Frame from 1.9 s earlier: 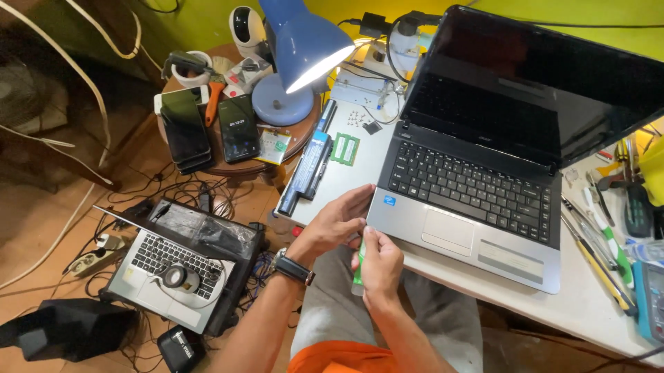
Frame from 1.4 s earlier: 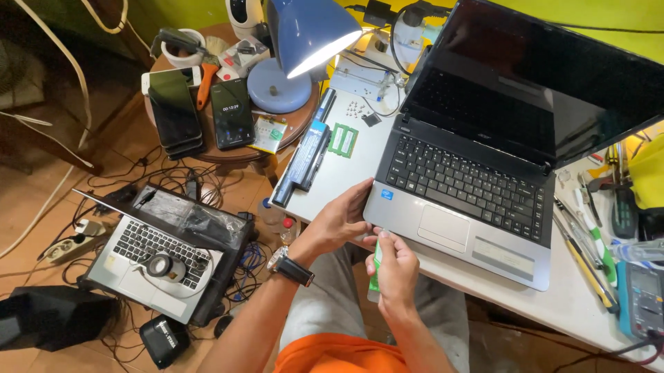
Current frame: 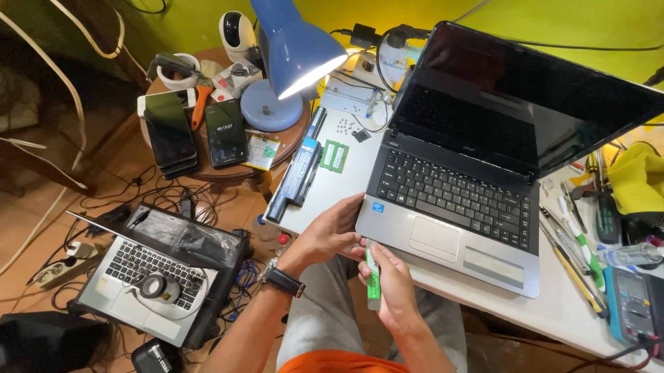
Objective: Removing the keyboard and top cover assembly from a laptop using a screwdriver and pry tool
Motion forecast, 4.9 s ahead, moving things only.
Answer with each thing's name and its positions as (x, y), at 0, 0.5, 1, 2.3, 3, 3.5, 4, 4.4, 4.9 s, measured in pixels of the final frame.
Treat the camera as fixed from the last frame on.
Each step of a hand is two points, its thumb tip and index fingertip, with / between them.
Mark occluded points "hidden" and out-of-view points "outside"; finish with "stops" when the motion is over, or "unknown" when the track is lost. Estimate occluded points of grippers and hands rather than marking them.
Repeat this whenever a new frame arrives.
green-handled pry tool: (372, 278) (350, 272) (341, 267) (357, 266) (372, 274) (370, 274) (372, 279) hidden hidden
left hand: (358, 237)/(364, 194) (355, 226)/(364, 197) (354, 225)/(360, 201) (352, 256)/(354, 233) (362, 238)/(366, 210) (359, 235)/(362, 214) (361, 232)/(360, 210) (362, 229)/(357, 215) (358, 229)/(357, 218)
right hand: (372, 244)/(359, 239) (353, 239)/(342, 242) (354, 234)/(341, 243) (359, 250)/(363, 243) (372, 246)/(367, 246) (368, 242)/(359, 244) (367, 243)/(360, 251) (366, 235)/(377, 203) (372, 232)/(369, 209)

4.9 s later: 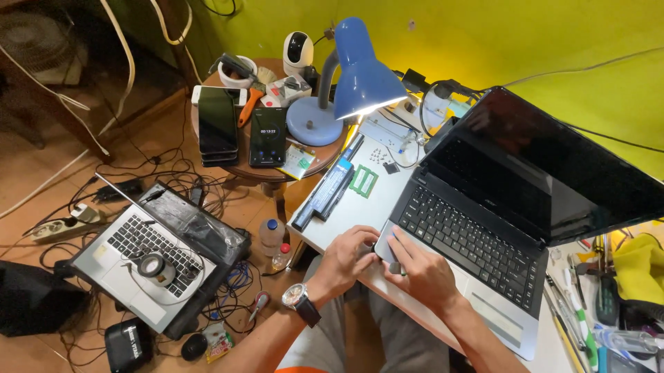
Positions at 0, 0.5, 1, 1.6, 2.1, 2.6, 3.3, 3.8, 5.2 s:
green-handled pry tool: hidden hidden (443, 245) hidden hidden hidden (533, 343) outside outside
left hand: (376, 255)/(377, 244) (382, 252)/(379, 243) (390, 251)/(381, 242) (390, 248)/(376, 240) (385, 249)/(378, 236) (385, 245)/(376, 236) (414, 292)/(431, 262) (451, 307)/(469, 273) (528, 365)/(540, 333)
right hand: (387, 260)/(390, 239) (387, 262)/(393, 242) (431, 241)/(426, 238) (403, 226)/(400, 232) (402, 227)/(403, 227) (402, 227)/(403, 228) (516, 325)/(521, 334) (538, 359)/(528, 349) (537, 360)/(526, 357)

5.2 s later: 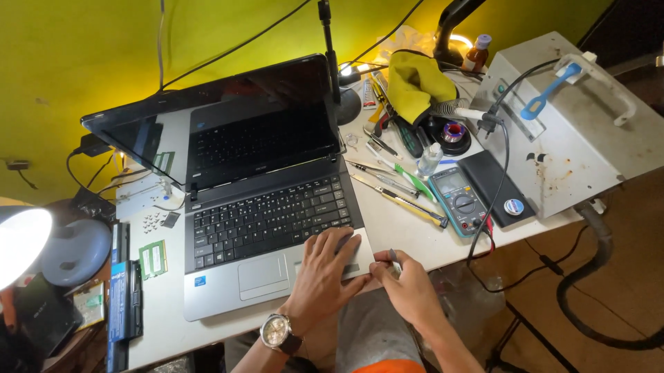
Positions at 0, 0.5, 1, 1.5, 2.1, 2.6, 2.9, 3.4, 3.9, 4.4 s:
green-handled pry tool: (395, 264) hidden hidden hidden hidden hidden hidden (355, 170) stops
left hand: (370, 276)/(359, 240) (373, 273)/(361, 240) (376, 273)/(364, 238) (377, 273)/(366, 235) (376, 274)/(366, 239) (376, 275)/(368, 240) (376, 275)/(368, 241) (374, 276)/(365, 243) (373, 276)/(363, 243) (235, 208)/(206, 198)
right hand: (373, 264)/(374, 263) (378, 235)/(376, 245) (376, 229)/(398, 235) (371, 231)/(377, 241) (372, 218)/(391, 230) (365, 217)/(369, 232) (364, 212)/(383, 230) (353, 178)/(368, 177) (354, 175)/(348, 171) (336, 176)/(355, 172)

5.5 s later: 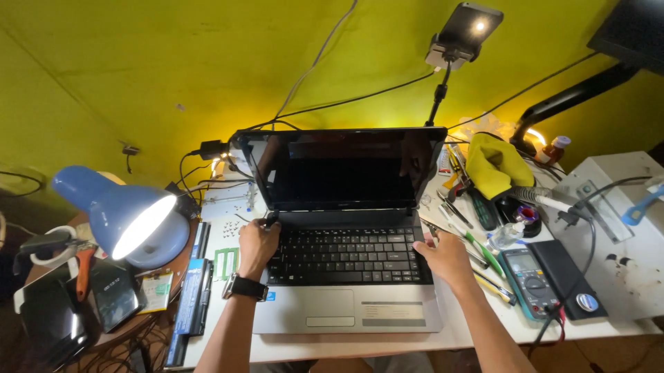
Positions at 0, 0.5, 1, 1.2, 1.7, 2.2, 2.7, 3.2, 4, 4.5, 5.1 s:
black and silver Acer laptop: (344, 222) (344, 222) (344, 222) (344, 222) (344, 222) (344, 222) (344, 222) (344, 222) (344, 222) (344, 214) (348, 236)
green-handled pry tool: (433, 236) (451, 307) (451, 339) (453, 342) (473, 334) (437, 339) (438, 338) (445, 341) (452, 333) (435, 289) (469, 284)
left hand: (281, 225)/(269, 224) (421, 246)/(403, 222) (430, 242)/(411, 212) (426, 235)/(411, 215) (451, 299)/(450, 290) (452, 295)/(434, 291) (446, 290)/(429, 295) (440, 306)/(442, 293) (421, 333)/(412, 294) (280, 254)/(263, 254) (281, 313)/(268, 302)
right hand: (416, 245)/(427, 246) (429, 307)/(441, 320) (436, 326)/(441, 308) (439, 334)/(443, 312) (447, 328)/(444, 316) (420, 339)/(425, 315) (423, 335)/(426, 316) (430, 332)/(426, 311) (436, 323)/(434, 310) (415, 285)/(429, 273) (444, 283)/(452, 274)

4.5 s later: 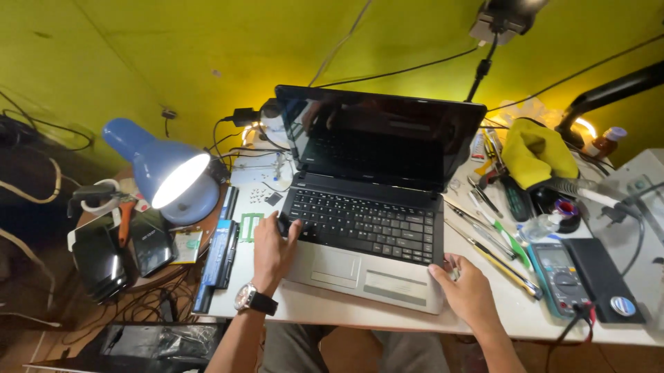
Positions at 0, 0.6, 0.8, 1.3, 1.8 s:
black and silver Acer laptop: (367, 191) (367, 212) (382, 216) (363, 223) (331, 244)
green-handled pry tool: (454, 273) (491, 272) (506, 288) (499, 308) (473, 218)
left hand: (301, 223)/(285, 222) (298, 277)/(287, 267) (293, 276)/(281, 266) (282, 204)/(284, 212) (251, 283)/(246, 306)
right hand: (434, 266)/(449, 257) (464, 268)/(474, 261) (476, 276)/(492, 279) (469, 294)/(486, 306) (454, 217)/(468, 202)

